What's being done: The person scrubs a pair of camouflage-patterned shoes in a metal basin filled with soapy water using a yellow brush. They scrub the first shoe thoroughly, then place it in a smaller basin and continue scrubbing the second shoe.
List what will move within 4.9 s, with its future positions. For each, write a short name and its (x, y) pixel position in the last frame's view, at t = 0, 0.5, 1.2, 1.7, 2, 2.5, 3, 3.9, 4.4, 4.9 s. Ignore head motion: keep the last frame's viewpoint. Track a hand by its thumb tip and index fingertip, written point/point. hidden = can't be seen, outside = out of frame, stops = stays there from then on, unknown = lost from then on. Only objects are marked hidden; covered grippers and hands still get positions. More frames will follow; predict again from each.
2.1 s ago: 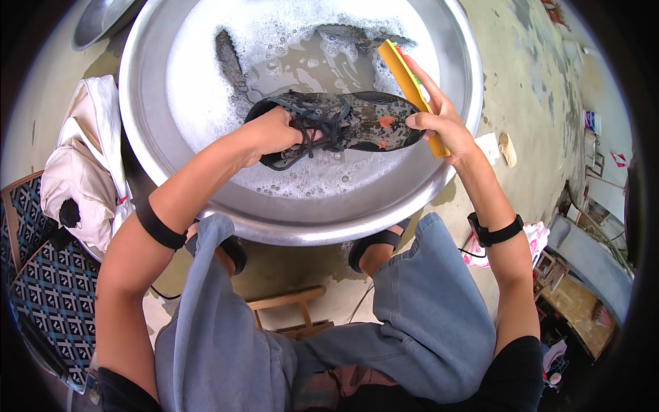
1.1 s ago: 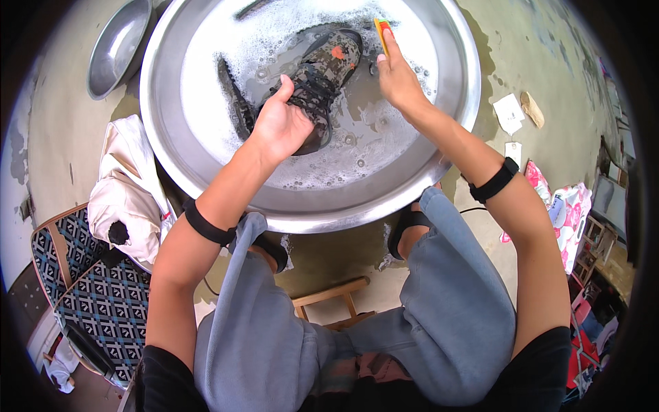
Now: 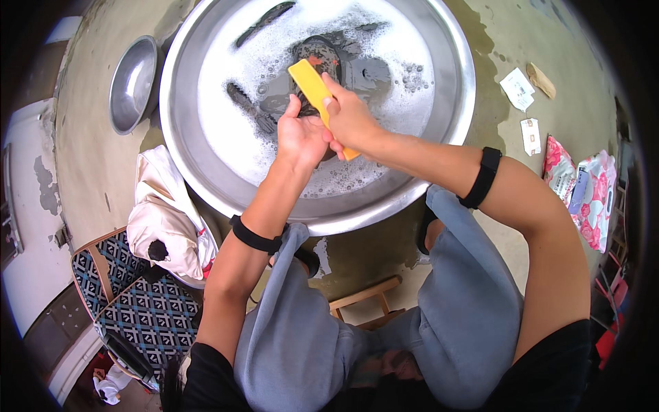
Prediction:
camouflage shoe with orange stain: (315, 93) (315, 94) (307, 87) (312, 99) (318, 101) (316, 98) (316, 103) (302, 100) (300, 103) (305, 106)
yellow scrub brush: (322, 106) (380, 82) (373, 73) (329, 99) (331, 111) (320, 106) (323, 127) (382, 78) (315, 104) (312, 96)
left hand: (297, 96)/(325, 99) (287, 99)/(311, 87) (263, 76)/(294, 65) (289, 93)/(321, 84) (300, 97)/(325, 87) (306, 93)/(330, 91) (295, 97)/(319, 93) (276, 107)/(296, 95) (287, 106)/(315, 103) (289, 109)/(305, 103)
right hand: (327, 104)/(325, 84) (381, 77)/(375, 73) (370, 82)/(371, 59) (330, 112)/(331, 94) (325, 117)/(327, 99) (314, 114)/(314, 93) (313, 131)/(317, 111) (377, 80)/(383, 66) (314, 116)/(315, 98) (313, 106)/(313, 85)

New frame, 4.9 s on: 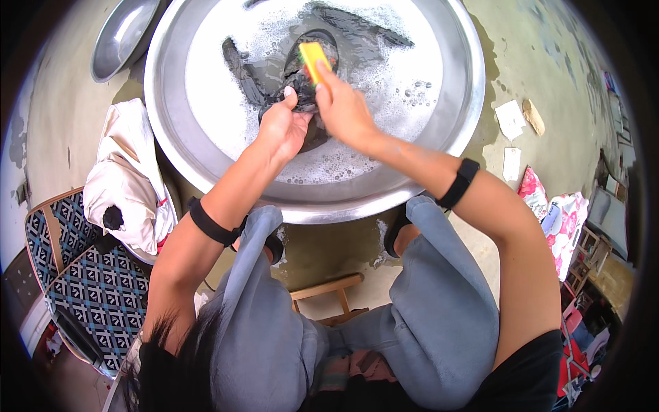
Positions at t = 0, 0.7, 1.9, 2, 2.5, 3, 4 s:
camouflage shoe with orange stain: (304, 84) (290, 99) (297, 85) (296, 88) (307, 98) (310, 103) (331, 94)
yellow scrub brush: (319, 74) (335, 78) (325, 71) (313, 79) (338, 66) (364, 73) (331, 65)
left hand: (287, 83)/(305, 81) (283, 95)/(286, 87) (309, 99)/(312, 87) (306, 104)/(310, 90) (313, 115)/(318, 98) (311, 101)/(307, 108) (318, 133)/(304, 124)
right hand: (319, 85)/(322, 64) (340, 95)/(335, 68) (333, 86)/(318, 62) (329, 88)/(311, 62) (341, 89)/(326, 58) (348, 80)/(364, 72) (316, 111)/(347, 55)

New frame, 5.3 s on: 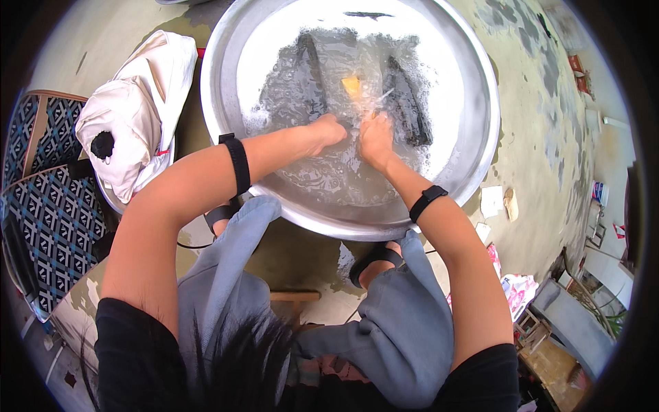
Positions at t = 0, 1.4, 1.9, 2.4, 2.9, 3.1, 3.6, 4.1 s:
camouflage shoe with orange stain: (352, 118) (351, 119) (433, 96) (438, 94) (431, 97) (424, 98) (437, 80) (427, 95)
yellow scrub brush: (359, 101) (367, 104) (485, 89) (501, 94) (485, 94) (482, 93) (503, 97) (489, 101)
left hand: (346, 135)/(337, 120) (333, 133)/(330, 128) (376, 88)/(373, 87) (410, 52)/(436, 82) (417, 55)/(413, 90) (411, 55)/(413, 100) (424, 88)/(396, 62) (427, 70)/(404, 100)
right hand: (357, 129)/(373, 94) (361, 137)/(373, 94) (433, 126)/(468, 74) (439, 113)/(475, 72) (427, 97)/(455, 65) (426, 93)/(447, 67) (453, 68)/(476, 59) (455, 71)/(452, 63)

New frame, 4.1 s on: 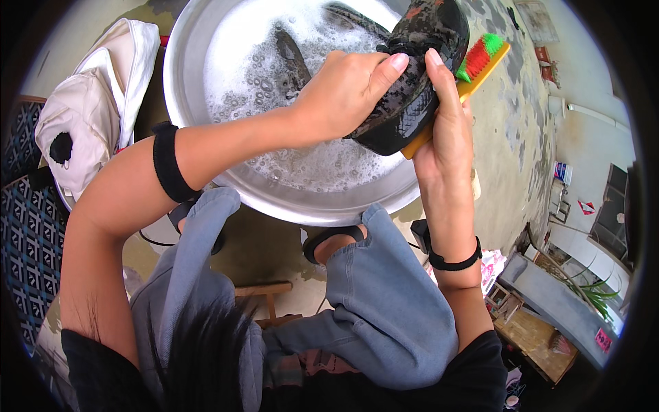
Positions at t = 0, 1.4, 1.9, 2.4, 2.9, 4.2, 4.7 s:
camouflage shoe with orange stain: (404, 80) (384, 70) (398, 71) (382, 80) (373, 85) (364, 88) (362, 87)
yellow scrub brush: (465, 89) (448, 70) (464, 71) (451, 71) (443, 72) (434, 73) (432, 72)
left hand: (408, 57)/(379, 85) (340, 47)/(339, 60) (335, 73)/(330, 73) (358, 40)/(343, 36) (358, 51)/(338, 38) (346, 51)/(327, 44) (349, 53)/(328, 46)
right hand: (434, 59)/(429, 51) (414, 65)/(407, 58) (431, 100)/(412, 64) (419, 109)/(403, 64) (413, 116)/(396, 67) (406, 117)/(391, 69) (404, 115)/(389, 71)

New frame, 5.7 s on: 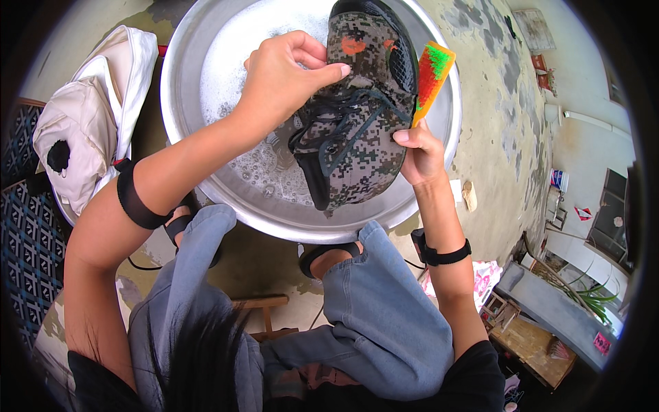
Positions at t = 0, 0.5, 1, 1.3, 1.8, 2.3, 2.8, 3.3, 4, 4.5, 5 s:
camouflage shoe with orange stain: (357, 105) (359, 105) (360, 106) (360, 107) (362, 109) (363, 111) (364, 111) (356, 131) (314, 89) (318, 91) (326, 93)
yellow scrub brush: (428, 91) (430, 90) (431, 91) (431, 92) (432, 91) (432, 91) (431, 91) (409, 100) (329, 110) (325, 128) (329, 125)
left hand: (344, 73)/(322, 64) (348, 73)/(323, 64) (350, 77)/(323, 66) (352, 78)/(321, 67) (353, 52)/(328, 68) (341, 53)/(328, 69) (336, 52)/(326, 64) (323, 57)/(329, 58) (276, 113)/(278, 90) (275, 122)/(274, 92) (282, 120)/(282, 90)
right hand: (399, 137)/(384, 87) (399, 138)/(385, 89) (400, 139)/(387, 88) (400, 140)/(387, 88) (404, 140)/(387, 90) (404, 140)/(387, 91) (407, 137)/(386, 92) (386, 125)/(372, 95) (326, 141)/(315, 116) (330, 158)/(311, 135) (334, 158)/(313, 135)

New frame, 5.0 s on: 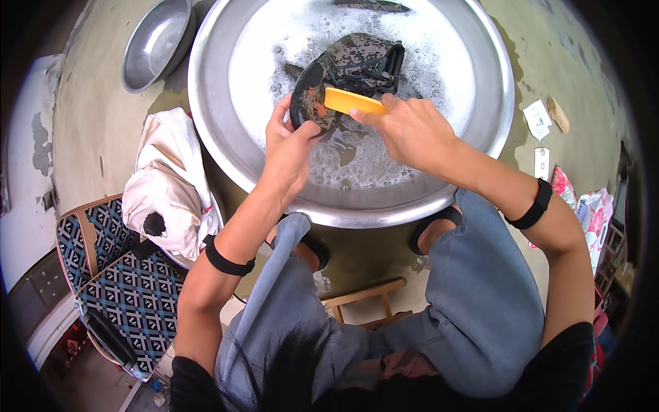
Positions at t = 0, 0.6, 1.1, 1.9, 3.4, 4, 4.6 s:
yellow scrub brush: (362, 105) (355, 116) (356, 111) (361, 106) (348, 104) (340, 103) (344, 110)
left hand: (317, 122)/(306, 95) (320, 124)/(310, 97) (318, 122)/(307, 95) (310, 118)/(295, 83) (298, 118)/(296, 87) (296, 118)/(294, 90) (301, 121)/(292, 85)
right hand: (384, 133)/(353, 121) (393, 136)/(353, 112) (392, 136)/(350, 114) (391, 137)/(358, 116) (379, 133)/(337, 113) stops

